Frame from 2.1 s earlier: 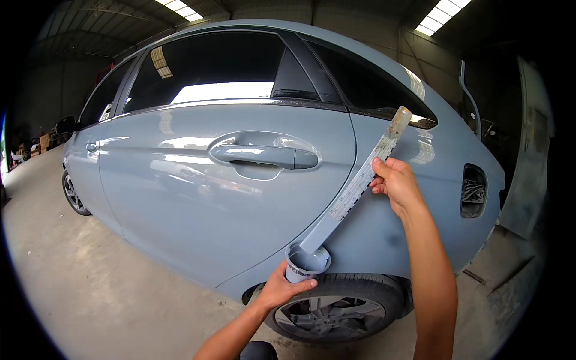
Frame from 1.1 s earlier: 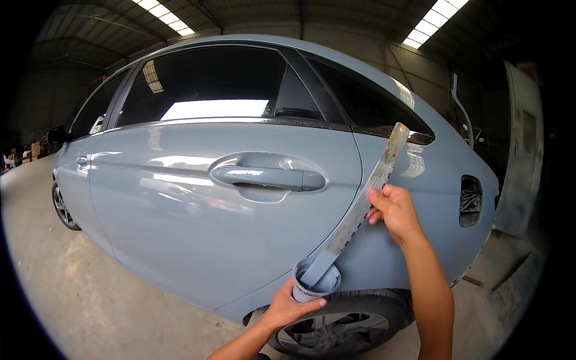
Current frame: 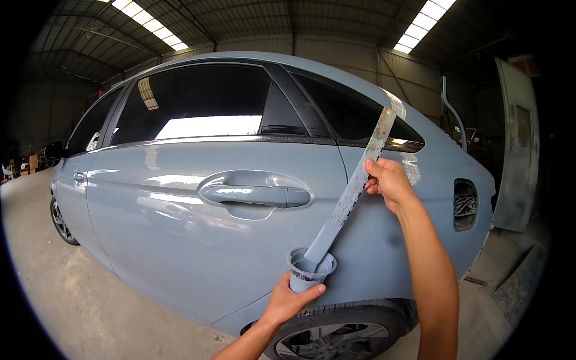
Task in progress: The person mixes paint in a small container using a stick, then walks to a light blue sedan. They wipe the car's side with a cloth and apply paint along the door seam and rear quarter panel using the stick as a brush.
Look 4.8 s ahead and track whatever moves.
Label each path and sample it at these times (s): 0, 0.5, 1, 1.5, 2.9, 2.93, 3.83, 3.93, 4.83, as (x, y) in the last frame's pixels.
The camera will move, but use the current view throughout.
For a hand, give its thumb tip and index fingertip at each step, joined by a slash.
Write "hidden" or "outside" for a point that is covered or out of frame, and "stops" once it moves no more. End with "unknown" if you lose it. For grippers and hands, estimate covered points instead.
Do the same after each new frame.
small plastic paint cup: (310, 269) (301, 274) (294, 279) (320, 293) (297, 295) (296, 296) (326, 312) (326, 312) (284, 326)
metal paint mixing stick: (355, 189) (344, 189) (334, 193) (362, 237) (346, 221) (345, 222) (366, 228) (366, 228) (322, 245)
left hand: (323, 288)/(306, 274) (315, 291)/(296, 279) (307, 295)/(290, 283) (330, 318)/(315, 294) (309, 314)/(287, 296) (308, 314)/(286, 296) (336, 329)/(320, 309) (336, 329)/(320, 308) (296, 340)/(279, 320)
right hand: (366, 159)/(363, 171) (354, 158)/(353, 172) (344, 163)/(343, 177) (345, 248)/(344, 249) (358, 194)/(353, 205) (357, 195)/(352, 205) (374, 203)/(373, 212) (373, 202)/(371, 211) (327, 227)/(326, 236)

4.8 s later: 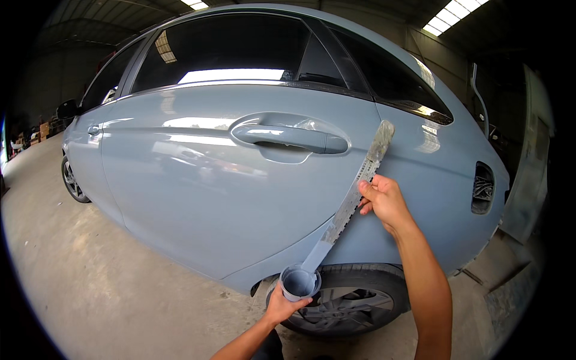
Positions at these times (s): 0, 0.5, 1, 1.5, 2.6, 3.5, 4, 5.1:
small plastic paint cup: (300, 283) (302, 285) (301, 298) (273, 304) (254, 286) (238, 263) (241, 254) (185, 267)
metal paint mixing stick: (354, 198) (371, 227) (369, 246) (333, 247) (303, 247) (278, 206) (260, 169) (183, 148)
left hand: (311, 299)/(296, 276) (312, 301)/(298, 279) (310, 313)/(295, 295) (283, 318)/(266, 299) (251, 305)/(251, 282) (236, 281)/(234, 258) (244, 272)/(236, 251) (193, 290)/(182, 257)
right hand: (360, 181)/(358, 189) (388, 206)/(384, 211) (385, 231)/(382, 237) (350, 231)/(347, 238) (313, 237)/(311, 247) (292, 183)/(289, 193) (270, 145)/(270, 156) (189, 120)/(193, 135)

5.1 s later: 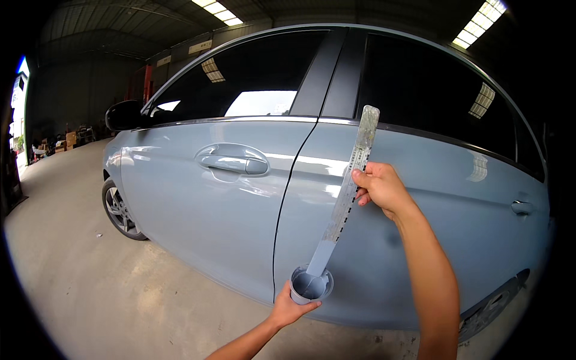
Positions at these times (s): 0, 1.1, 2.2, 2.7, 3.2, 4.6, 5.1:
small plastic paint cup: (311, 285) (423, 318) hidden hidden hidden (36, 95) (77, 176)
metal paint mixing stick: (347, 192) (433, 247) (521, 80) hidden hidden (60, 65) (84, 129)
gray and yellow cloth: hidden hidden hidden hidden hidden outside (260, 88)
left hand: (321, 303)/(305, 278) (426, 351)/(433, 326) unknown
right hand: (354, 172)/(354, 182) outside unknown

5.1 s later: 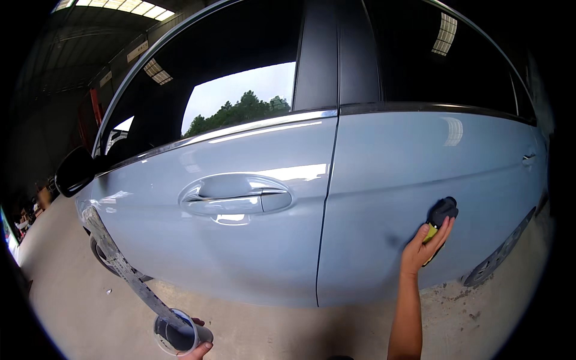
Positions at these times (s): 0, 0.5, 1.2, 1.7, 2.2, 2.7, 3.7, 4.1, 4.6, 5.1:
small plastic paint cup: (180, 332) (184, 343) (180, 347) (175, 345) (183, 339) (168, 338) (185, 343) (172, 338) (197, 334) (179, 344)
metal paint mixing stick: (129, 274) (142, 305) (129, 307) (126, 308) (139, 300) (123, 303) (142, 308) (125, 304) (161, 292) (140, 308)
gray and yellow cloth: (439, 223) (277, 239) (383, 239) (316, 270) (323, 229) (246, 238) (231, 233) (276, 252) (444, 199) (249, 164)
left hand: (215, 349)/(196, 326) outside/(197, 345) outside/(190, 344) (206, 359)/(193, 341) (211, 355)/(196, 336) (205, 353)/(191, 335) (206, 355)/(184, 339) (196, 355)/(181, 339) (212, 348)/(199, 330) (205, 358)/(179, 339)
right hand: (429, 225)/(446, 217) (259, 245)/(253, 231) (370, 240)/(383, 226) (308, 270)/(302, 265) (310, 234)/(315, 217) (234, 244)/(218, 234) (214, 236)/(204, 224) (267, 256)/(255, 248) (440, 206)/(447, 189) (234, 181)/(219, 180)

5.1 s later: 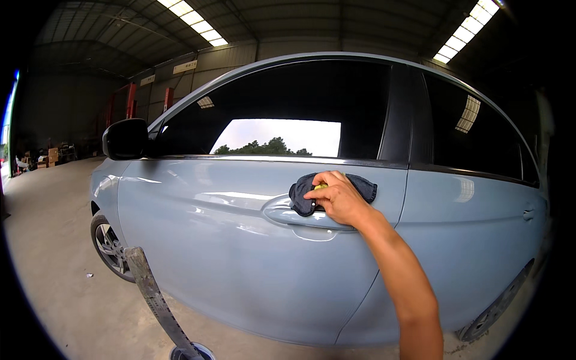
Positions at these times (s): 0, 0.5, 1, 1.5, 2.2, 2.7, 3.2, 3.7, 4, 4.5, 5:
small plastic paint cup: (192, 353) (189, 355) (213, 357) outside (388, 324) (390, 293) (375, 291) (378, 292) (393, 289) (387, 286) (374, 295)
metal paint mixing stick: (156, 302) (155, 302) (182, 299) (308, 306) (432, 263) (418, 236) (411, 208) (411, 216) (420, 232) (418, 227) (413, 210)
left hand: outside/(193, 348) outside/(189, 347) outside/(222, 356) outside/(325, 356) (393, 342)/(390, 314) (397, 312)/(384, 295) (384, 309)/(371, 293) (388, 309)/(374, 293) (401, 306)/(384, 290) (399, 303)/(381, 292) (384, 312)/(368, 296)
right hand: (321, 199)/(309, 195) (327, 218)/(318, 207) outside outside (423, 281)/(418, 281) (417, 236)/(413, 246) (415, 187)/(414, 201) (412, 208)/(412, 221) (415, 241)/(414, 252) (417, 227)/(413, 239) (417, 190)/(416, 205)

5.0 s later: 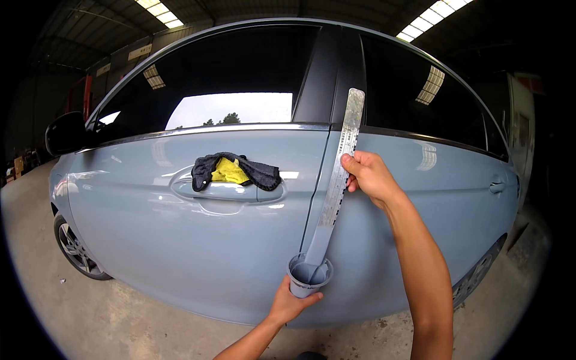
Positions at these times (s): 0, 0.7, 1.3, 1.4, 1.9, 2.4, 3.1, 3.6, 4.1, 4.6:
small plastic paint cup: (309, 274) (300, 282) (301, 283) (301, 283) (316, 282) (306, 290) (290, 296) (303, 304) (311, 291) (311, 272)
metal paint mixing stick: (338, 178) (325, 183) (322, 181) (323, 181) (340, 185) (330, 193) (310, 200) (327, 213) (343, 194) (336, 169)
left hand: (321, 294)/(304, 276) (311, 299)/(300, 282) (312, 302)/(298, 280) (312, 302)/(298, 280) (325, 301)/(313, 282) (317, 305)/(304, 285) (301, 311)/(288, 292) (312, 319)/(301, 301) (320, 309)/(308, 288) (326, 293)/(312, 270)
right hand: (343, 155)/(342, 172) (326, 163)/(329, 180) (323, 160)/(324, 177) (324, 160)/(325, 177) (341, 168)/(343, 183) (329, 178)/(331, 193) (310, 190)/(313, 205) (326, 207)/(331, 222) (344, 176)/(343, 191) (341, 143)/(341, 160)

